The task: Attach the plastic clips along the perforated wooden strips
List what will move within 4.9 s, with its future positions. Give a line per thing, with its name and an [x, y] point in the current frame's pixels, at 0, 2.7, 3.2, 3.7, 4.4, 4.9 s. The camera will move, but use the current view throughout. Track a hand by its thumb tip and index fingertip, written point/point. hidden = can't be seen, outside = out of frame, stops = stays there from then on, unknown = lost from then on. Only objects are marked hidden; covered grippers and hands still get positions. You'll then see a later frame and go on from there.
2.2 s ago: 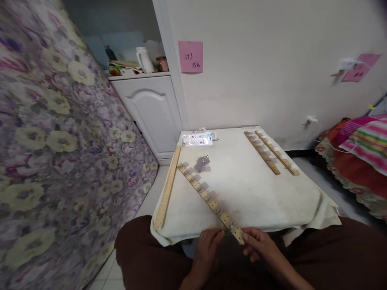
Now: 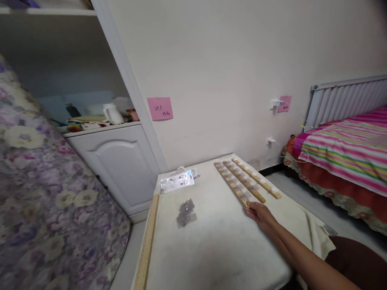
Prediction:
perforated wooden strip: [148, 240] [148, 240] [185, 251] [231, 265] [224, 244] [213, 244]
right hand: [246, 203]/[249, 204] [254, 231]/[251, 228] [257, 228]/[253, 224] [276, 222]/[269, 217] [267, 234]/[267, 230] [243, 226]/[244, 222]

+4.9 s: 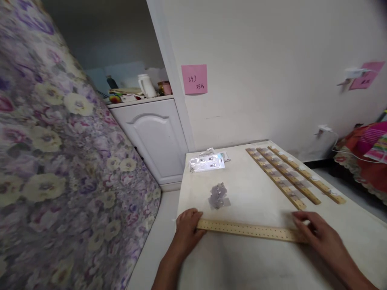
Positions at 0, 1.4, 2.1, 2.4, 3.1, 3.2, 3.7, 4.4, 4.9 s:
perforated wooden strip: [251, 230] [254, 234] [250, 234] [248, 234] [241, 234] [240, 232] [237, 230] stops
clear plastic clip: hidden hidden [219, 203] [210, 212] [192, 210] stops
left hand: [201, 232]/[204, 215] [193, 216]/[198, 205] [199, 212]/[203, 207] [205, 212]/[209, 216] [190, 219]/[190, 226] [188, 218]/[189, 225] [188, 221]/[188, 222] [188, 219]/[188, 215] [187, 219]/[188, 215]
right hand: [293, 222]/[290, 217] [224, 205]/[225, 206] [220, 202]/[223, 206] [212, 210]/[216, 214] [195, 211]/[197, 211] [195, 209]/[196, 210] [197, 207]/[197, 209] [197, 207]/[197, 208] [197, 207]/[196, 206]

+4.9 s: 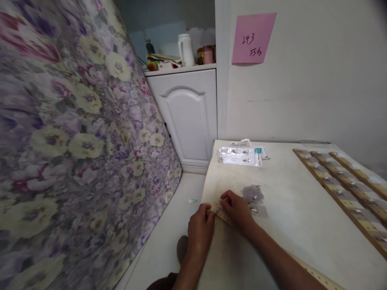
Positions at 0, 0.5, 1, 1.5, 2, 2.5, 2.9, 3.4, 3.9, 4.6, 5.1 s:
perforated wooden strip: [281, 253] [283, 254] [283, 255] [283, 256] [284, 256] [285, 256] [285, 257] [285, 256] [286, 258] [304, 268] [289, 276]
clear plastic clip: [218, 206] [217, 206] [217, 206] [217, 206] [217, 206] [217, 205] [217, 206] [217, 205] [218, 206] [223, 198] [223, 198]
left hand: [212, 213]/[212, 208] [211, 213]/[212, 208] [211, 212]/[212, 209] [212, 211]/[212, 211] [212, 212]/[213, 211] [212, 211]/[213, 210] [213, 212]/[213, 211] [213, 212]/[213, 211] [211, 213]/[212, 208] [208, 213]/[212, 209] [212, 204]/[217, 202]
right hand: [224, 202]/[222, 200] [223, 202]/[222, 200] [219, 205]/[221, 201] [219, 207]/[221, 201] [220, 206]/[221, 200] [220, 206]/[221, 199] [221, 207]/[221, 199] [220, 207]/[221, 199] [227, 202]/[224, 197] [316, 287]/[307, 267] outside

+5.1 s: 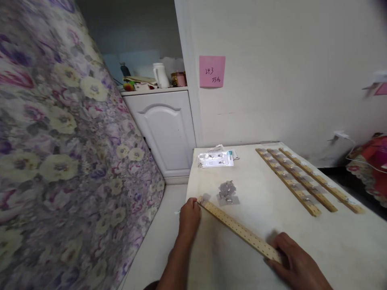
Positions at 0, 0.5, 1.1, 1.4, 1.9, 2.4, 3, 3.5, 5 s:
perforated wooden strip: [257, 244] [247, 247] [237, 237] [237, 237] [237, 237] [231, 232] stops
clear plastic clip: [232, 201] [232, 201] [232, 198] [232, 202] [213, 205] stops
left hand: [196, 204]/[199, 201] [196, 198]/[200, 196] [194, 202]/[197, 200] [204, 211]/[207, 210] [210, 211]/[209, 215] stops
right hand: [272, 260]/[273, 256] [261, 258]/[266, 256] [237, 201]/[239, 199] [236, 201]/[236, 200] [216, 200]/[215, 201] [216, 201]/[214, 200] stops

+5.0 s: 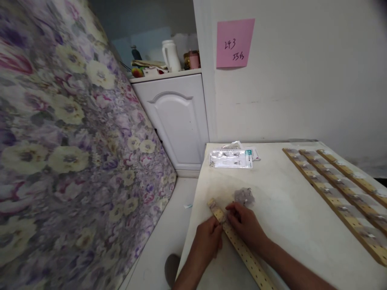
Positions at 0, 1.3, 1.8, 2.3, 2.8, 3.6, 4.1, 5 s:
perforated wooden strip: [246, 255] [246, 256] [246, 256] [247, 256] [248, 257] [258, 277] [260, 281] [247, 270]
clear plastic clip: [224, 217] [225, 218] [226, 219] [227, 218] [230, 219] [220, 269] stops
left hand: [222, 226]/[221, 233] [222, 226]/[221, 232] [223, 226]/[221, 232] [222, 226]/[221, 233] [223, 226]/[222, 233] [220, 236]/[220, 242] stops
right hand: [231, 216]/[227, 211] [228, 219]/[227, 212] [228, 218]/[226, 210] [228, 218]/[227, 209] [234, 212]/[230, 208] [263, 263]/[265, 261] outside/[270, 289] [246, 270]/[249, 261]

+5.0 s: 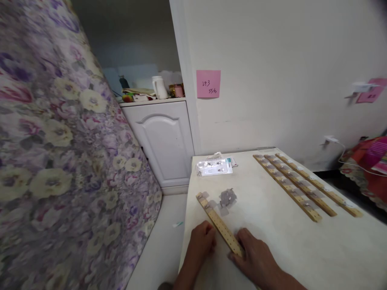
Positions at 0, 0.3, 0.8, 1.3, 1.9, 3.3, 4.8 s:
clear plastic clip: hidden hidden [231, 193] [232, 200] [223, 221] [219, 217] [218, 216]
left hand: [213, 231]/[214, 235] [214, 230]/[214, 235] [215, 228]/[215, 235] [219, 224]/[220, 227] [225, 228]/[223, 222] [216, 225]/[214, 223] [215, 223]/[213, 222]
right hand: [236, 252]/[238, 245] [242, 203]/[241, 207] [234, 190]/[236, 195] [234, 198]/[235, 202] [225, 223]/[226, 219] [224, 217]/[221, 213] [224, 215]/[221, 211]

